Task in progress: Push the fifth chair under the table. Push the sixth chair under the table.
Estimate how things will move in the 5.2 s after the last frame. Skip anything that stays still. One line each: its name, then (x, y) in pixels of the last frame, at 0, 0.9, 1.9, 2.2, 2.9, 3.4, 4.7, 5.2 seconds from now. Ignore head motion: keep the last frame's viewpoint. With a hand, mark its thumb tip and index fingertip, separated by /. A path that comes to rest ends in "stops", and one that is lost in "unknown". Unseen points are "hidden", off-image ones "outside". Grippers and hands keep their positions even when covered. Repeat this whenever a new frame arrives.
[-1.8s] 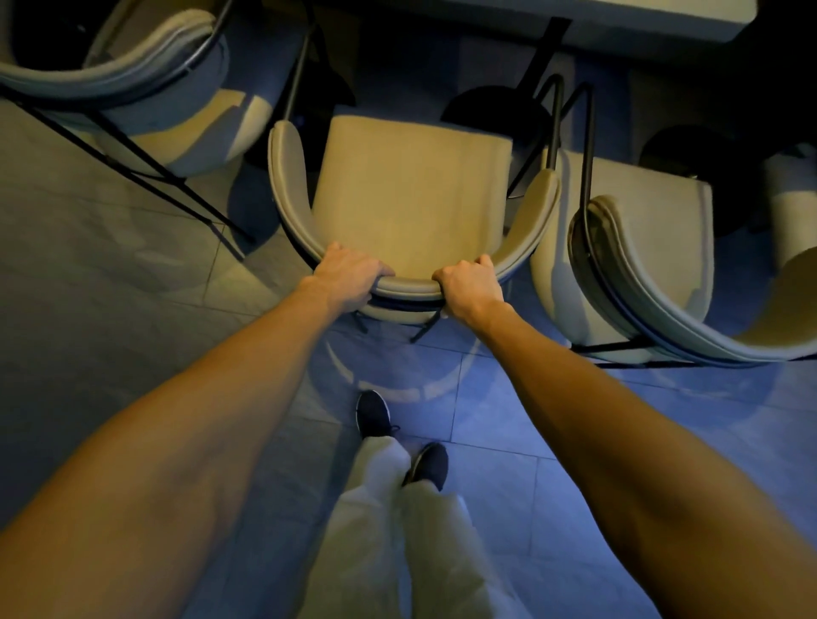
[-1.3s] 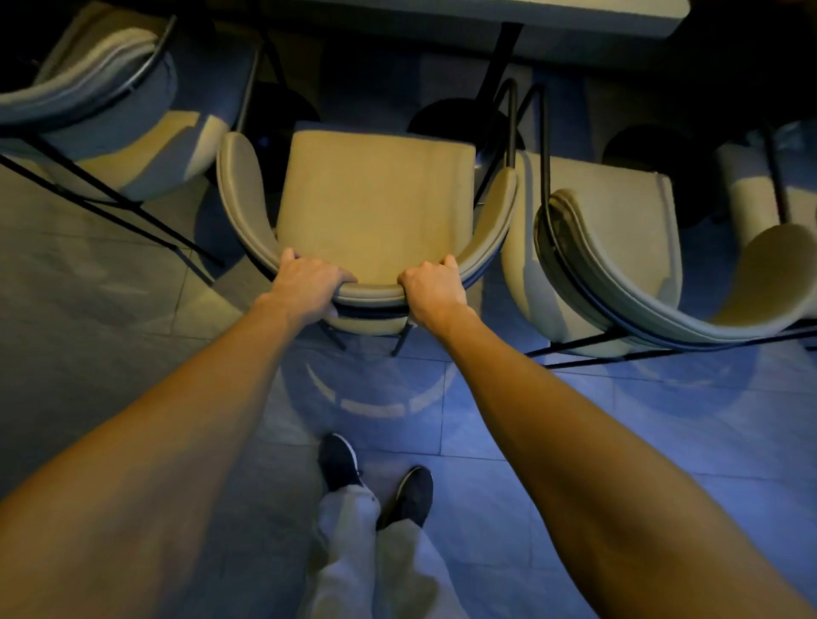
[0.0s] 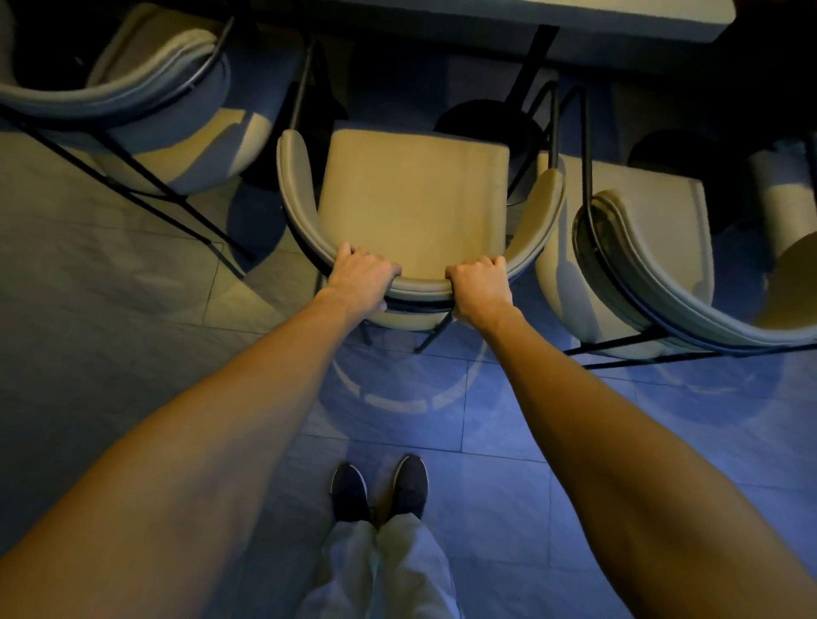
beige padded chair with black frame: (415, 219) (431, 222) stops
beige padded chair with black frame: (153, 96) (153, 96) (146, 89) (165, 101) (168, 123) (169, 151) (162, 186) (146, 181)
left hand: (386, 306)/(390, 279) (40, 156)/(33, 104) outside/(11, 81) (14, 116)/(40, 105) (22, 168)/(41, 154) (40, 222)/(53, 202) outside/(4, 239) outside/(15, 239)
right hand: (460, 301)/(455, 284) (75, 157)/(84, 108) (64, 121)/(71, 102) (82, 134)/(93, 117) (90, 181)/(95, 167) (111, 222)/(113, 208) (69, 284)/(77, 262) (63, 278)/(72, 253)

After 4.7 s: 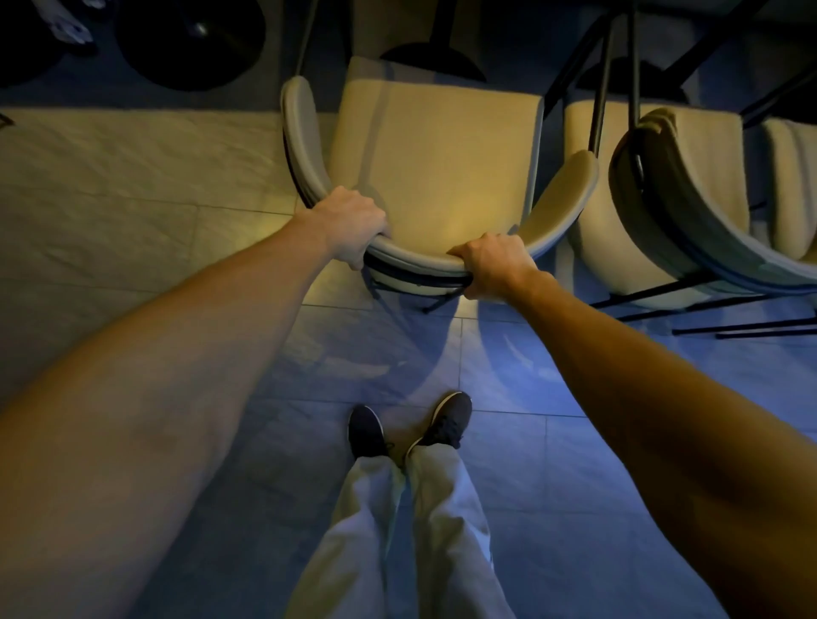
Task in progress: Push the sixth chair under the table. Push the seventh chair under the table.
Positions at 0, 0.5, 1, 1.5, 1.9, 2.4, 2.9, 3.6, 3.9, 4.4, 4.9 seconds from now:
beige padded chair with black frame: (677, 204) (677, 204) (677, 204) (677, 204) (677, 204) (677, 204) (677, 204) (666, 195) stops
beige padded chair with black frame: (434, 172) (418, 167) (414, 167) (420, 171) (417, 176) (411, 175) (389, 187) stops
left hand: (364, 265)/(383, 240) (369, 271)/(388, 239) (375, 273)/(389, 237) (372, 276)/(390, 241) (370, 273)/(389, 238) (442, 273)/(439, 252) (633, 212)/(625, 188) (729, 238)/(727, 234) (729, 232)/(723, 236) (724, 241)/(725, 232) (719, 243)/(721, 234)
right hand: (460, 285)/(452, 261) (460, 280)/(449, 252) (464, 276)/(452, 250) (461, 286)/(452, 256) (462, 284)/(452, 254) (482, 275)/(466, 249) (661, 225)/(635, 197) (756, 273)/(729, 251) (755, 272)/(724, 254) (755, 277)/(725, 259) (781, 282)/(754, 268)

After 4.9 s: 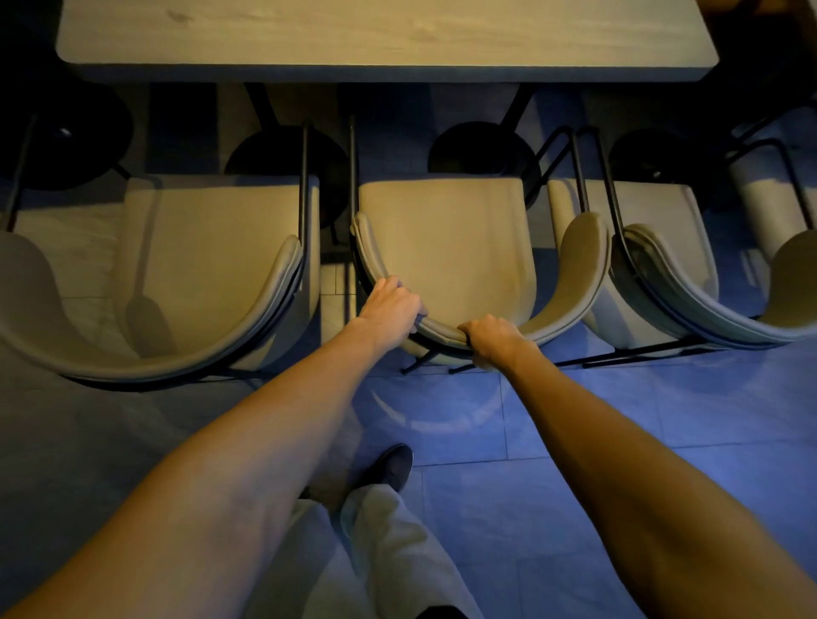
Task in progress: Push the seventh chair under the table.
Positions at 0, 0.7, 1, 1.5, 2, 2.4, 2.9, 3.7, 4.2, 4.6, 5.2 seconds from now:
left hand: (412, 322)/(424, 312) (430, 323)/(426, 306) (476, 304)/(477, 278) (603, 343)/(593, 324) (731, 375)/(725, 342) (736, 330)/(741, 305) (728, 310)/(722, 310) (738, 316)/(738, 308) (736, 320)/(738, 309) (735, 315)/(734, 305) (724, 293)/(714, 285)
right hand: (478, 349)/(468, 336) (468, 346)/(457, 317) (478, 353)/(465, 319) (627, 366)/(601, 336) (764, 376)/(736, 347) (780, 346)/(757, 319) (794, 338)/(754, 322) (801, 337)/(762, 323) (798, 337)/(760, 326) (803, 336)/(761, 326) (763, 332)/(734, 314)

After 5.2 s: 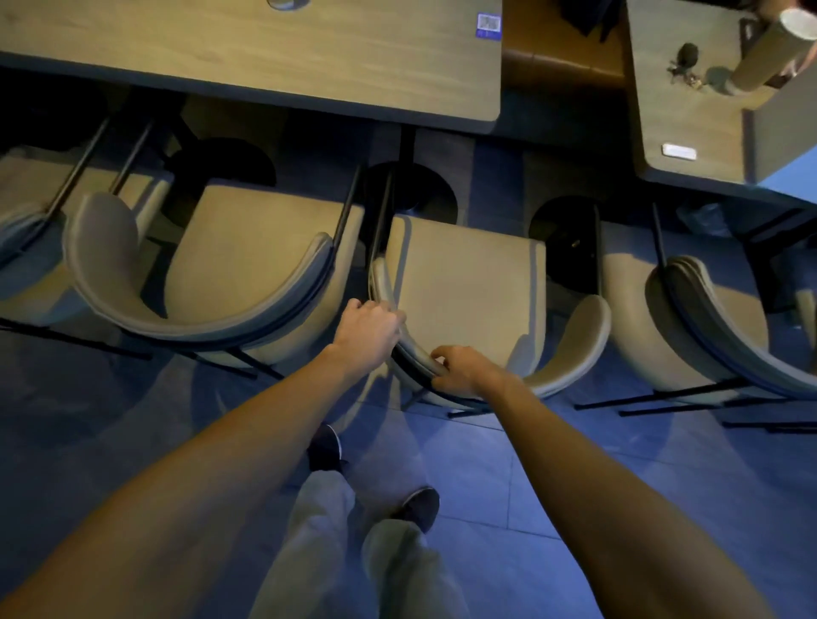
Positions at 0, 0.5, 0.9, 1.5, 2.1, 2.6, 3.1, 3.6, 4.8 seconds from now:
left hand: (395, 329)/(397, 321) (297, 296)/(303, 261) (284, 307)/(292, 256) (283, 310)/(291, 257) (259, 298)/(255, 286) (174, 261)/(173, 243) (5, 237)/(21, 220) outside (9, 252)/(15, 222)
right hand: (435, 379)/(434, 359) (378, 301)/(394, 270) (371, 298)/(387, 264) (376, 299)/(392, 268) (366, 302)/(381, 288) (270, 255)/(288, 219) (81, 258)/(114, 221) outside/(18, 225) (76, 270)/(76, 215)

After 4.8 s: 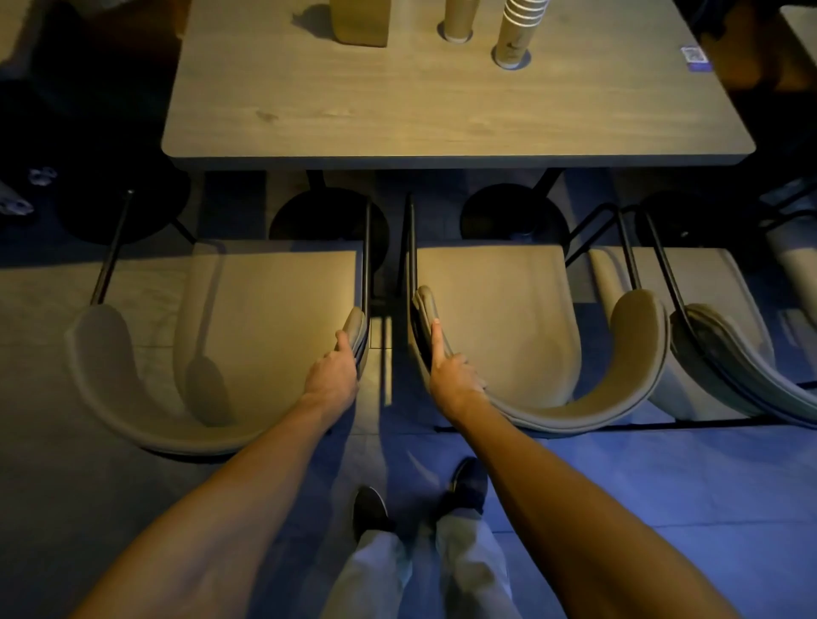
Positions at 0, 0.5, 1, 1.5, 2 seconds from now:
left hand: (349, 371)/(341, 337) (357, 362)/(349, 331) (358, 363)/(352, 335) (359, 365)/(353, 334) (366, 357)/(357, 335)
right hand: (446, 378)/(440, 321) (446, 376)/(441, 320) (447, 374)/(445, 320) (436, 359)/(458, 328) (437, 368)/(455, 318)

